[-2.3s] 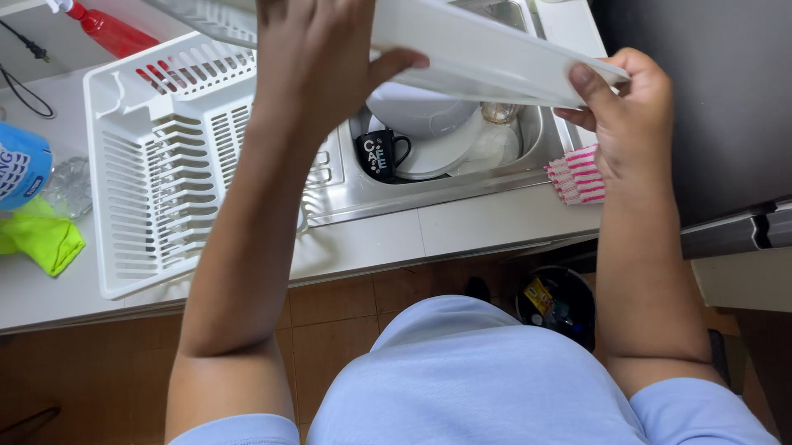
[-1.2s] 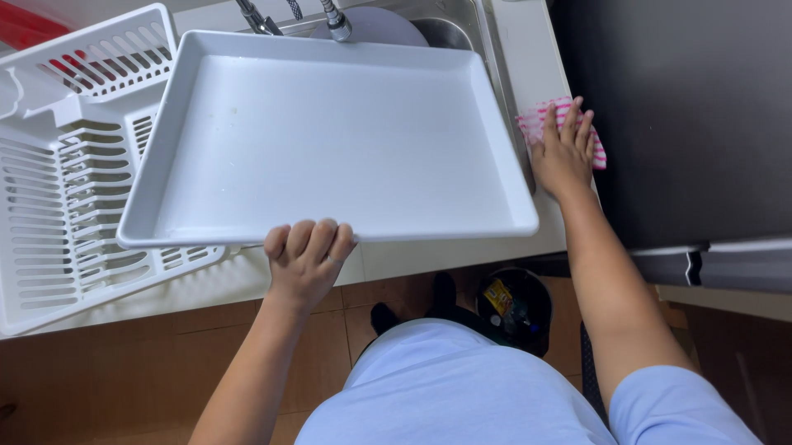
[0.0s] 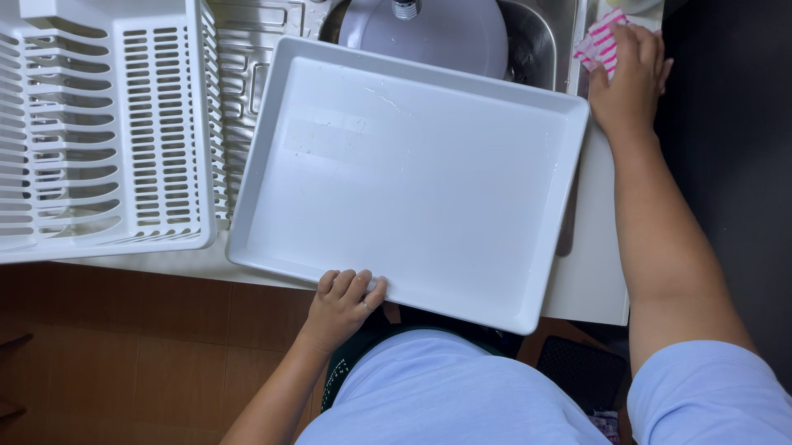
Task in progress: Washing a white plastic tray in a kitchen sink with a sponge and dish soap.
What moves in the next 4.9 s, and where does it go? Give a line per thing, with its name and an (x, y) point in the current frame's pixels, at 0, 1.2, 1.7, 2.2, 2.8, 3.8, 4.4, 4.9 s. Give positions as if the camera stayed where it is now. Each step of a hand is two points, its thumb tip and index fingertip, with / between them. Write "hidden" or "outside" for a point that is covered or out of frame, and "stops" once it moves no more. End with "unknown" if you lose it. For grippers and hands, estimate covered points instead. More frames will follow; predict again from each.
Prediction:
white plastic tray: (408, 183) (390, 189) stops
pink and white striped cloth: (606, 44) (601, 88) (585, 50) (544, 51) (562, 100) (511, 4) (456, 72) (459, 79)
clear plastic cup with yellow-green sponge: hidden hidden hidden outside (633, 7) (655, 1) stops
right hand: (595, 69)/(614, 26) (567, 105)/(578, 68) (550, 67)/(577, 26) (548, 79)/(515, 66) (558, 115)/(550, 87) (539, 17)/outside (473, 79)/(459, 72) (462, 98)/(454, 75)

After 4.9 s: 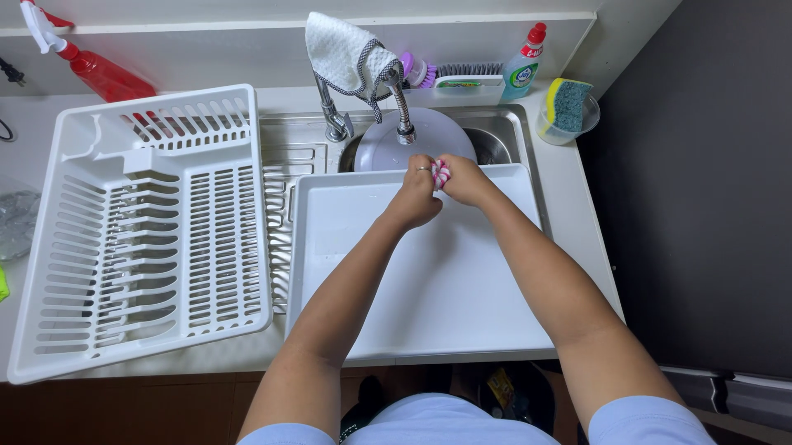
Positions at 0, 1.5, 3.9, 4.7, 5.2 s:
pink and white striped cloth: (439, 174) (463, 141) hidden hidden hidden
dish soap bottle with red cap: (523, 64) (523, 64) (511, 73) (513, 90) (512, 96)
left hand: (435, 196)/(432, 164) (445, 150)/(435, 131) (472, 86)/(490, 100) (484, 107)/(466, 106) (472, 109)/(471, 113)
right hand: (444, 188)/(435, 172) (474, 148)/(482, 116) unknown

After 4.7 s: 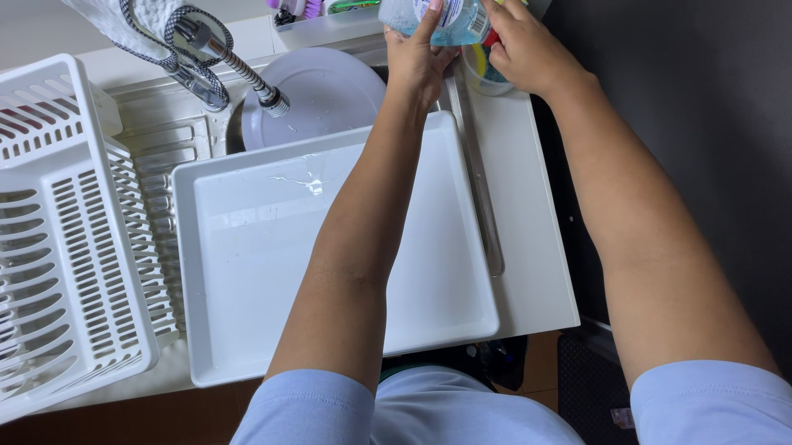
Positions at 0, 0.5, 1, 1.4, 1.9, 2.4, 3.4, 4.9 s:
dish soap bottle with red cap: (436, 17) (437, 24) (435, 27) (432, 30) (428, 25) (435, 21) (450, 41) (445, 14)
left hand: (435, 6)/(413, 3) (422, 9)/(425, 10) (419, 17)/(419, 10) (414, 20)/(425, 17) (409, 13)/(422, 8) (421, 12)/(395, 5) (435, 75)/(428, 28) (419, 19)/outside
right hand: (495, 45)/outside (492, 49)/outside (495, 14)/(501, 29) (491, 15)/(499, 20) (493, 4)/(502, 47) (502, 2)/(513, 47) (489, 0)/(495, 16) (456, 60)/(468, 43)

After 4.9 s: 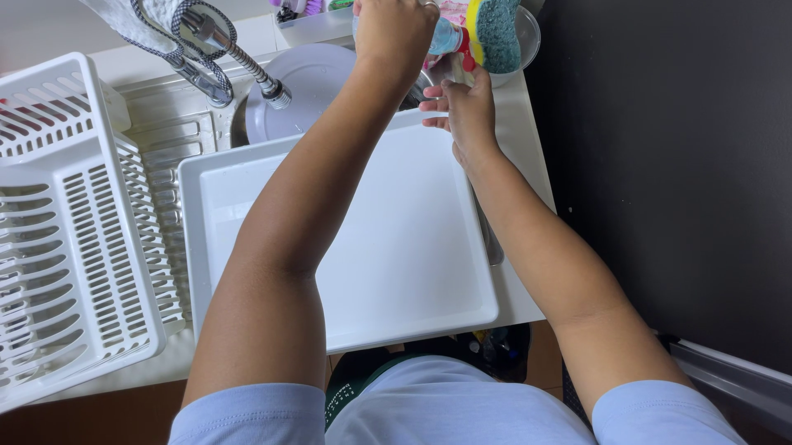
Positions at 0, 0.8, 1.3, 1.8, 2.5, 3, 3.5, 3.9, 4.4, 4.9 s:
dish soap bottle with red cap: (436, 35) (440, 39) (443, 17) outside outside outside hidden hidden hidden hidden
green Joy soap sachet: (340, 4) (340, 4) (340, 4) (340, 4) (340, 4) (381, 40) (425, 79) (527, 69) (497, 70) (494, 66)
left hand: (409, 40)/(414, 20) (448, 70)/(419, 21) (444, 88)/(399, 30) (356, 219)/(326, 167) (350, 210)/(322, 162) (341, 179)/(317, 135) (417, 92)/(413, 80) (474, 73)/(456, 50) (478, 80)/(471, 57) (486, 77)/(482, 65)
right hand: (447, 80)/(459, 63) outside unknown

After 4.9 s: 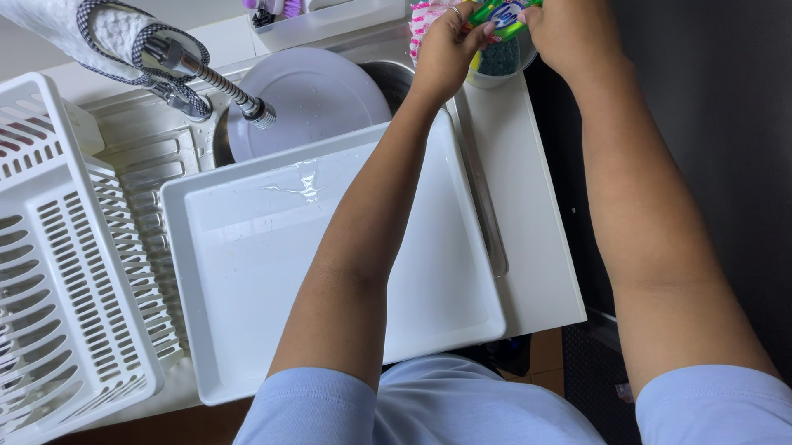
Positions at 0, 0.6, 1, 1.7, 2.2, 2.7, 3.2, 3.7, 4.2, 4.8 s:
clear plastic cup with yellow-green sponge: (499, 54) (498, 39) (463, 76) (327, 244) stops
green Joy soap sachet: (502, 15) (494, 15) (466, 56) (353, 179) (364, 198) (359, 222) (369, 225) (361, 222) (400, 142) outside
left hand: (494, 27)/(489, 15) (465, 21)/(470, 11) (431, 61)/(441, 39) (344, 172)/(340, 154) (360, 245)/(324, 188) (345, 256)/(336, 239) (346, 250)/(337, 253) (343, 245)/(338, 230) (374, 145)/(376, 123) outside
right hand: (527, 13)/(535, 1) (523, 40)/(542, 23) (498, 59)/(509, 38) (374, 164)/(370, 135) (353, 211)/(359, 182) (350, 262)/(349, 211) (357, 252)/(355, 227) (352, 240)/(356, 218) (389, 142)/(397, 134) outside

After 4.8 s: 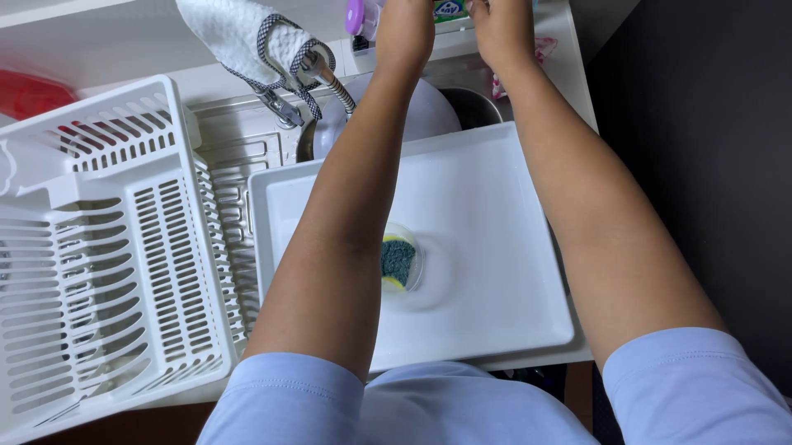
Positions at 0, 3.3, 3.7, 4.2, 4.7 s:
dish soap bottle with red cap: hidden (495, 97) (351, 246) (342, 280) (357, 244)
left hand: (425, 6)/outside (497, 133)/(476, 72) (343, 279)/(331, 235) (304, 286)/(309, 275) (339, 265)/(328, 223)

